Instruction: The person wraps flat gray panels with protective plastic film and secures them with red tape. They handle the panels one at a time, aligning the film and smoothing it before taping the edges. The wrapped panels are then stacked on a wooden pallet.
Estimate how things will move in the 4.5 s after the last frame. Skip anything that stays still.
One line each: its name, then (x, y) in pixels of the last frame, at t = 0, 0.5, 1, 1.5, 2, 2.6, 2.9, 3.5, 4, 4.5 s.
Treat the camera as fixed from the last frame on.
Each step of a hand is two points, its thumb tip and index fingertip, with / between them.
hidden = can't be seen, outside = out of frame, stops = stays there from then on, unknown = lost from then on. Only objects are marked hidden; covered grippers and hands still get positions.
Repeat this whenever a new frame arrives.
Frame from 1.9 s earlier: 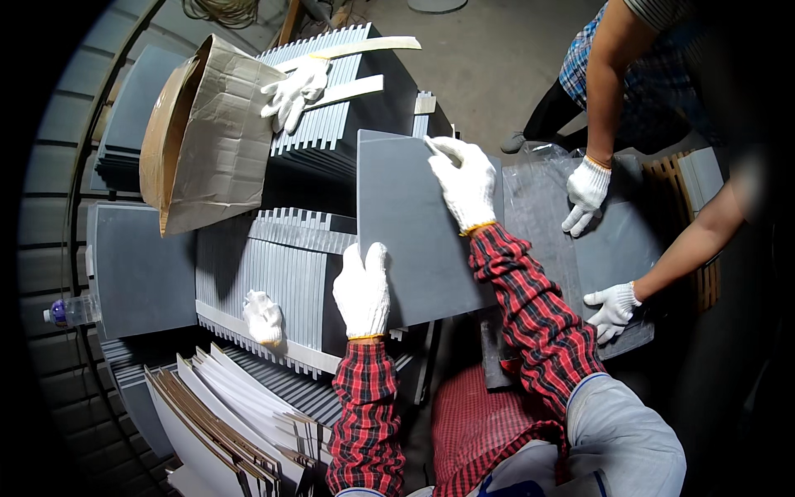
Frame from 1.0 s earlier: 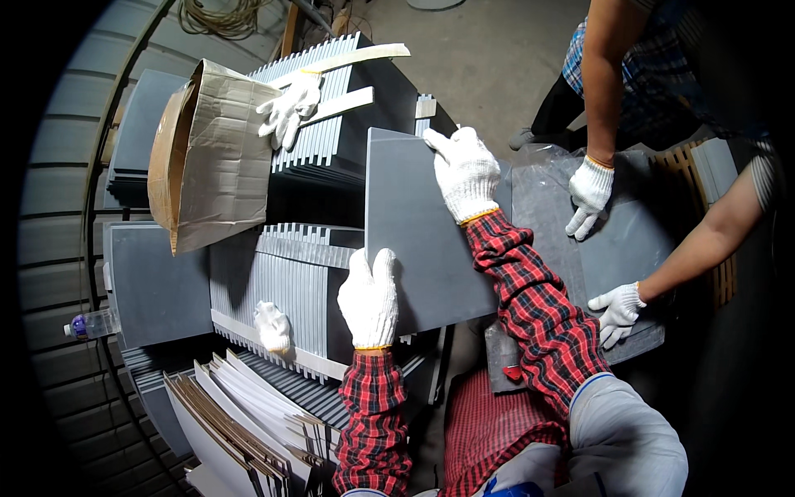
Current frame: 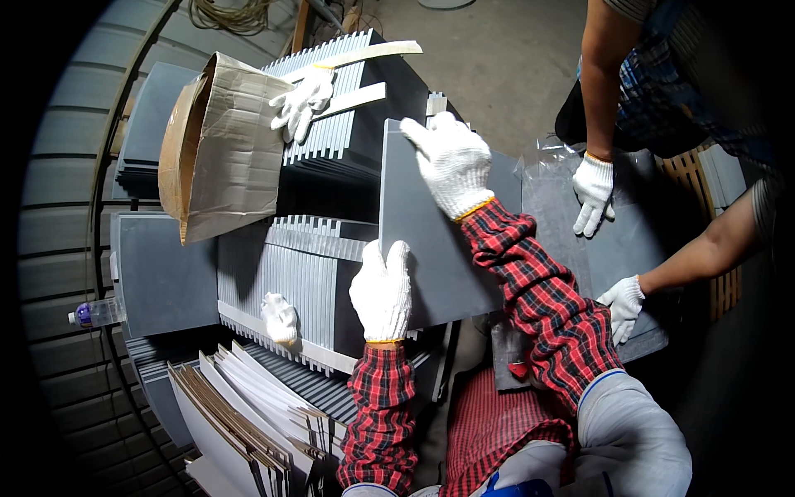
gray square panel: (447, 227) (446, 229) (449, 227) (446, 220) (454, 210) (543, 241) (577, 257) (546, 325) (592, 359) (625, 382)
left hand: (400, 245)/(385, 243) (401, 247)/(385, 243) (403, 245)/(389, 243) (408, 245)/(387, 243) (439, 234)/(423, 240) (582, 336)/(562, 292) (524, 311)/(538, 313) (437, 347)/(451, 329) (505, 366)/(504, 368) (572, 361)/(559, 355)
right hand: (420, 139)/(413, 131) (415, 140)/(411, 135) (437, 139)/(428, 132) (295, 273)/(294, 260) (290, 280)/(277, 231) (573, 221)/(566, 214) (615, 273)/(612, 264) (576, 409)/(566, 403) (605, 434)/(591, 430) (606, 455)/(605, 447)

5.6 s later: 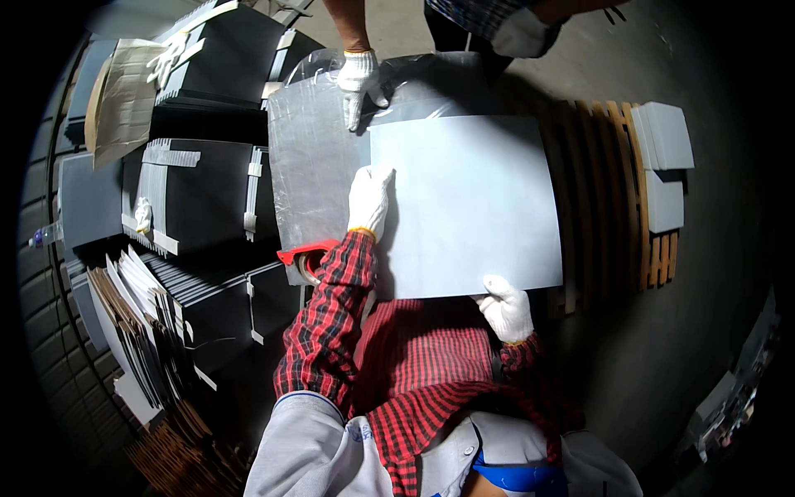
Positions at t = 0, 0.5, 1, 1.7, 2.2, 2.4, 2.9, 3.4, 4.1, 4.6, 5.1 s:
gray square panel: (465, 205) (441, 177) (442, 172) (439, 173) (409, 146) stops
gray veined square panel: hidden hidden hidden (224, 194) (224, 194) (228, 187) (226, 190) (242, 192) (205, 210) (318, 235) (326, 220)
left hand: (387, 168)/(382, 171) (371, 154)/(350, 155) (395, 221)/(362, 215) (387, 218)/(367, 202) (222, 250)/(221, 248) (205, 245)/(205, 247) (185, 245)/(204, 247) (241, 238)/(233, 235) (206, 278)/(208, 270) (226, 289)/(246, 266) (238, 257)/(256, 245)
right hand: (489, 280)/(478, 274) (464, 250)/(452, 248) (519, 191)/(537, 182) (515, 172)/(534, 162) (293, 180)/(297, 163) (238, 163)/(244, 149) (191, 130)/(192, 117) (215, 120)/(218, 120) (154, 160)/(173, 132) (316, 146)/(345, 151) (344, 148)/(368, 137)

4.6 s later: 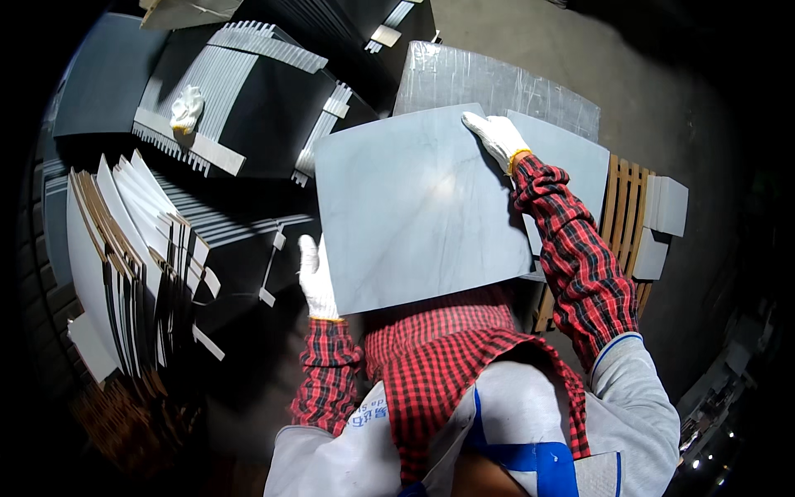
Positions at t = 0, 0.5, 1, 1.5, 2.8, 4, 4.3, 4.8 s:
gray veined square panel: (420, 205) (423, 191) (419, 185) (412, 195) (530, 203) (540, 193) stops
left hand: (302, 240)/(337, 217) (331, 203)/(353, 195) (327, 203)/(347, 193) (324, 207)/(337, 196) (475, 217)/(472, 194) (483, 258)/(469, 215) (474, 244)/(465, 205) (473, 252)/(463, 211)
right hand: (464, 118)/(475, 133) (471, 129)/(486, 128) (332, 175)/(344, 156) (433, 169)/(439, 145) (590, 229)/(588, 222) (594, 227)/(597, 220) (587, 222)/(600, 206) (519, 139)/(530, 113)

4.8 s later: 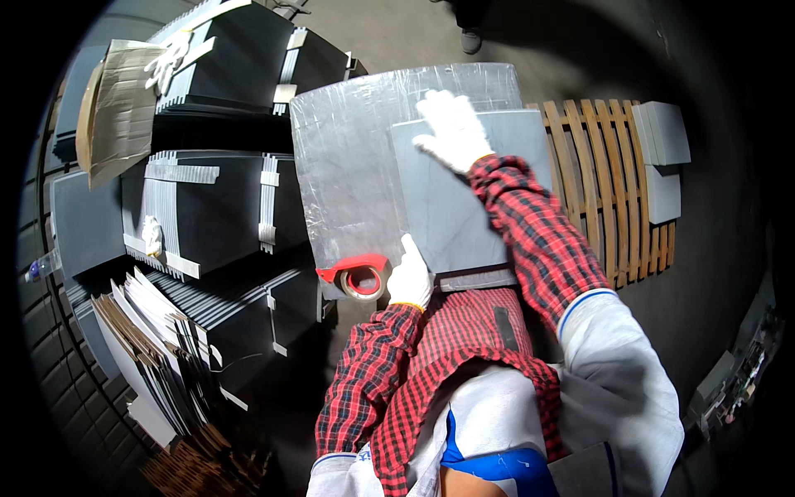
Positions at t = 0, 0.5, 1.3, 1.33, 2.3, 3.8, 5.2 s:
gray veined square panel: (472, 193) (474, 191) (455, 190) stops
gray square panel: (89, 224) (89, 224) (89, 224) (89, 224) (89, 224) (90, 223) (84, 239)
red tape dispenser: (359, 277) (359, 277) (362, 274) (361, 275) (325, 228) stops
left hand: (425, 271)/(400, 236) (429, 270)/(404, 235) (377, 306)/(367, 284) (377, 304)/(368, 283) (261, 283)/(262, 258) (55, 242)/(54, 255) (75, 280)/(67, 280)
right hand: (422, 144)/(426, 109) (511, 226)/(532, 198) (397, 284)/(395, 277) (393, 283)/(392, 277) (394, 255)/(397, 260) (71, 232)/(58, 229) (58, 234)/(59, 229)

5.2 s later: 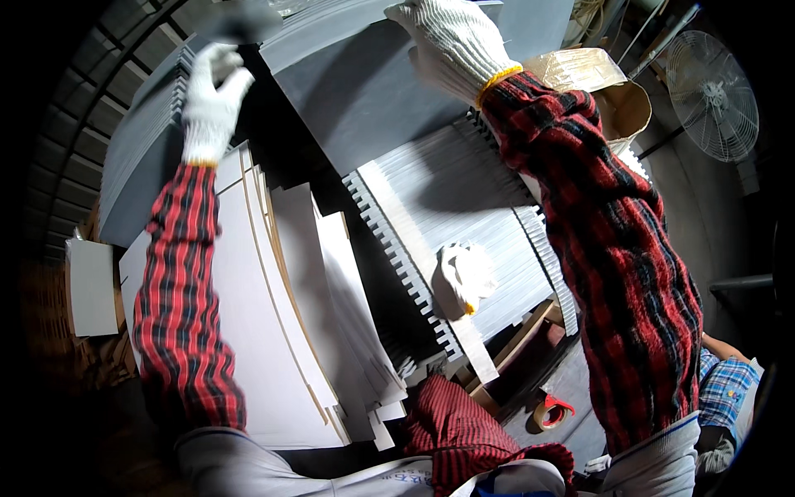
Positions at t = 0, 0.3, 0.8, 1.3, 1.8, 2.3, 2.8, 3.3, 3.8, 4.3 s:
gray square panel: (366, 87) (369, 98) (412, 140) (606, 420) (547, 476) (540, 482) (535, 487) (512, 465) (490, 421) (496, 412)
red tape dispenser: (553, 411) (553, 411) (553, 411) (553, 411) (553, 411) (561, 401) (565, 376) (592, 347) stops
left hand: (246, 73)/(232, 47) (332, 139)/(300, 154) (370, 181)/(352, 152) (625, 494)/(659, 453) (574, 490)/(584, 477) (562, 416)/(572, 406) (551, 390)/(567, 392) (568, 373)/(585, 364) (444, 410)/(443, 417) (441, 414)/(442, 417)
right hand: (403, 16)/(405, 14) (420, 58)/(410, 48) (525, 161)/(528, 126) (641, 496)/(647, 478) outside outside outside (538, 496)/(535, 489) (537, 448)/(530, 440) (519, 461)/(529, 450)

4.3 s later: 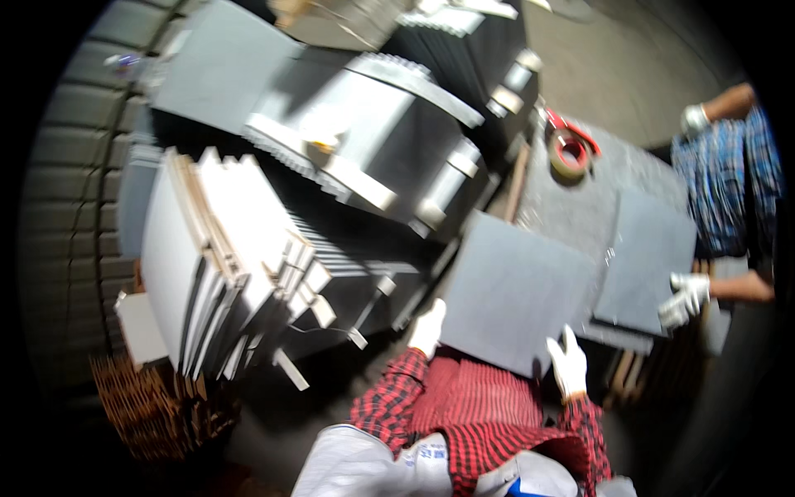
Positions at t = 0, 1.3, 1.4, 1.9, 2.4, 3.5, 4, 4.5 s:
gray square panel: (515, 292) (518, 298) (520, 292) (536, 286) (528, 279) (519, 288) stops
crumpled white glove: (325, 130) (326, 105) (325, 98) (365, 99) (471, 317) (539, 272) (481, 329) (571, 301)
left hand: (435, 302)/(448, 311) (461, 302)/(470, 318) (462, 302)/(472, 319) (467, 302)/(478, 315) (445, 299)/(467, 304) (451, 297)/(461, 303) (447, 292)/(459, 298) (454, 294)/(458, 303)
right hand: (548, 343)/(564, 328) (326, 111)/(320, 104) (329, 109)/(315, 108) (363, 92)/(331, 90) (482, 337)/(466, 311) (541, 294)/(537, 281) (491, 343)/(481, 336) (568, 326)/(561, 305)

